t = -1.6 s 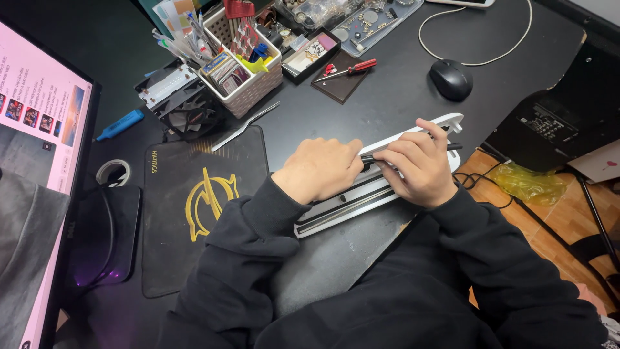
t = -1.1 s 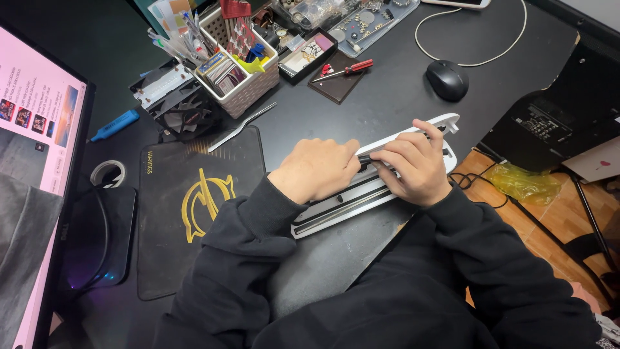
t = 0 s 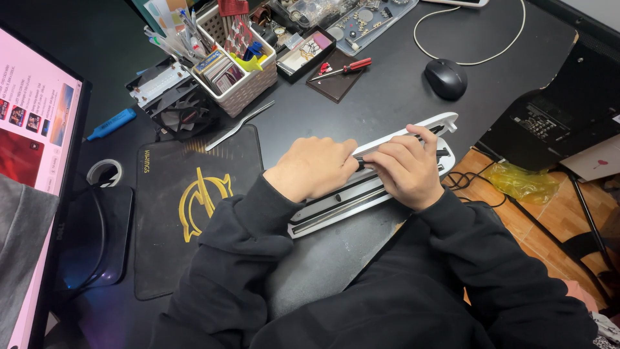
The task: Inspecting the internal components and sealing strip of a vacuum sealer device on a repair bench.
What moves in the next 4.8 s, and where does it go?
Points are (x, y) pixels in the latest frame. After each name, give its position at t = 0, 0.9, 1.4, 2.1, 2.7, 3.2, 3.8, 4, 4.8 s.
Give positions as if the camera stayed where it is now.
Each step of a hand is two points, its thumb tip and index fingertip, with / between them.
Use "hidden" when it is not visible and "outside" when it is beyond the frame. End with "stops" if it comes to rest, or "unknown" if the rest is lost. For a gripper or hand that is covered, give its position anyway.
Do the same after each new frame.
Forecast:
black sealing strip: (366, 161) (355, 165) (354, 166) (351, 169) (353, 169) (352, 169) (349, 172) stops
left hand: (349, 155)/(345, 160) (346, 153)/(346, 161) (347, 153)/(341, 168) (348, 151)/(335, 173) (347, 152)/(340, 172) (346, 152)/(342, 168) (344, 150)/(343, 168) (343, 149)/(343, 169) (345, 149)/(339, 172)
right hand: (367, 158)/(368, 155) (355, 160)/(355, 157) (356, 164)/(359, 161) (353, 163)/(350, 158) (354, 162)/(352, 160) (352, 164)/(351, 161) (345, 165)/(346, 162) (345, 164)/(346, 162) (343, 169)/(344, 164)

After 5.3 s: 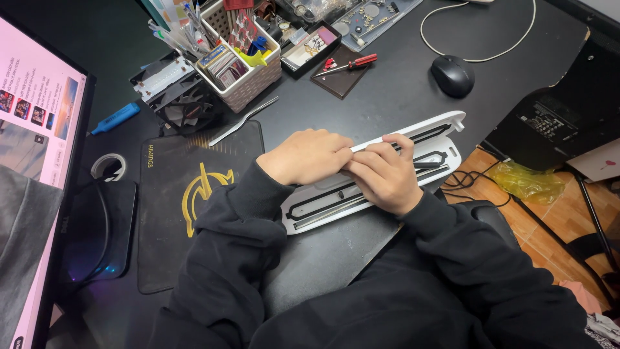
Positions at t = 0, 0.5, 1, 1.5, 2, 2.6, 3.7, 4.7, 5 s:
left hand: (347, 147)/(342, 170) (348, 147)/(338, 171) (348, 146)/(341, 169) (348, 146)/(340, 170) (348, 150)/(346, 165) (323, 161)/(363, 145) (321, 163)/(360, 150) (322, 161)/(360, 148) (327, 163)/(366, 148)

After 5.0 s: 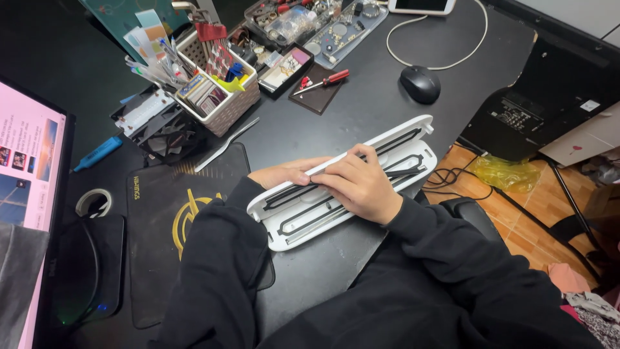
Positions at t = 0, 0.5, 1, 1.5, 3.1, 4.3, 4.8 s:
right hand: (319, 181)/(316, 178) (327, 188)/(322, 173) (450, 307)/outside (454, 332)/outside outside unknown

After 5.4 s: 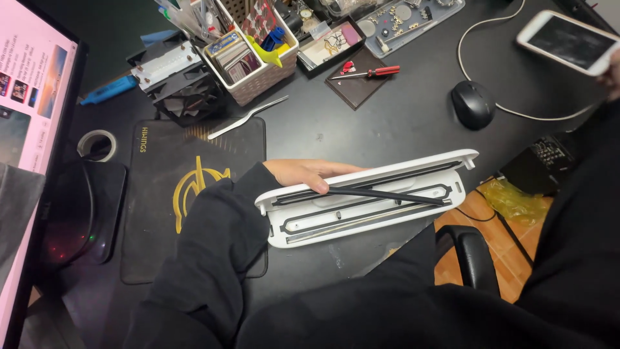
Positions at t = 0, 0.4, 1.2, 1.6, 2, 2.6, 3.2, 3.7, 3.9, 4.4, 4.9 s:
black sealing strip: (359, 192) (360, 192) (361, 187) (360, 187) (360, 184) (358, 183) (359, 188) (361, 189) (360, 190) (365, 215) (367, 224)
white smartphone: (565, 45) (596, 67) (578, 51) (572, 46) outside stops
left hand: (325, 192)/(372, 178) (329, 191)/(367, 175) (332, 185)/(368, 170) (331, 186)/(367, 169) (328, 176)/(363, 164) (333, 176)/(372, 162) (331, 182)/(375, 166) (332, 178)/(374, 164) (332, 174)/(372, 162) (330, 184)/(374, 170) (332, 190)/(377, 175)

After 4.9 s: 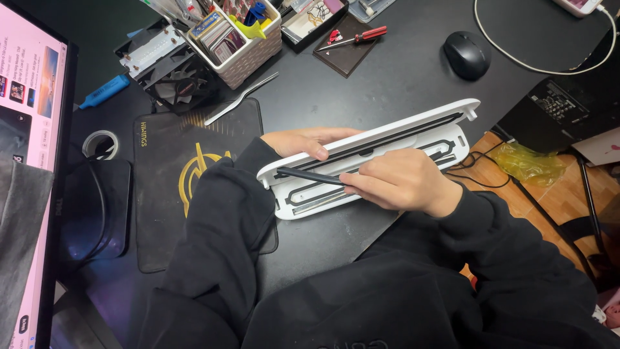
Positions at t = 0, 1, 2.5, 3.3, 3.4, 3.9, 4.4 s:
white vacuum sealer: (366, 163) (362, 170) (348, 178) (350, 179) (350, 178) (371, 167) (378, 164)
black sealing strip: (363, 185) (246, 79) (244, 88) stops
left hand: (324, 156)/(370, 139) (332, 193)/(373, 144) (335, 194)/(366, 155) (333, 196)/(366, 155) (333, 196)/(366, 155) (330, 210)/(382, 153) (336, 209)/(382, 157)
right hand: (349, 184)/(344, 177) (271, 73)/(254, 70) (237, 82)/(241, 89) (244, 89)/(233, 92) (243, 87)/(237, 91) (339, 28)/(327, 26) (366, 34)/(371, 30)

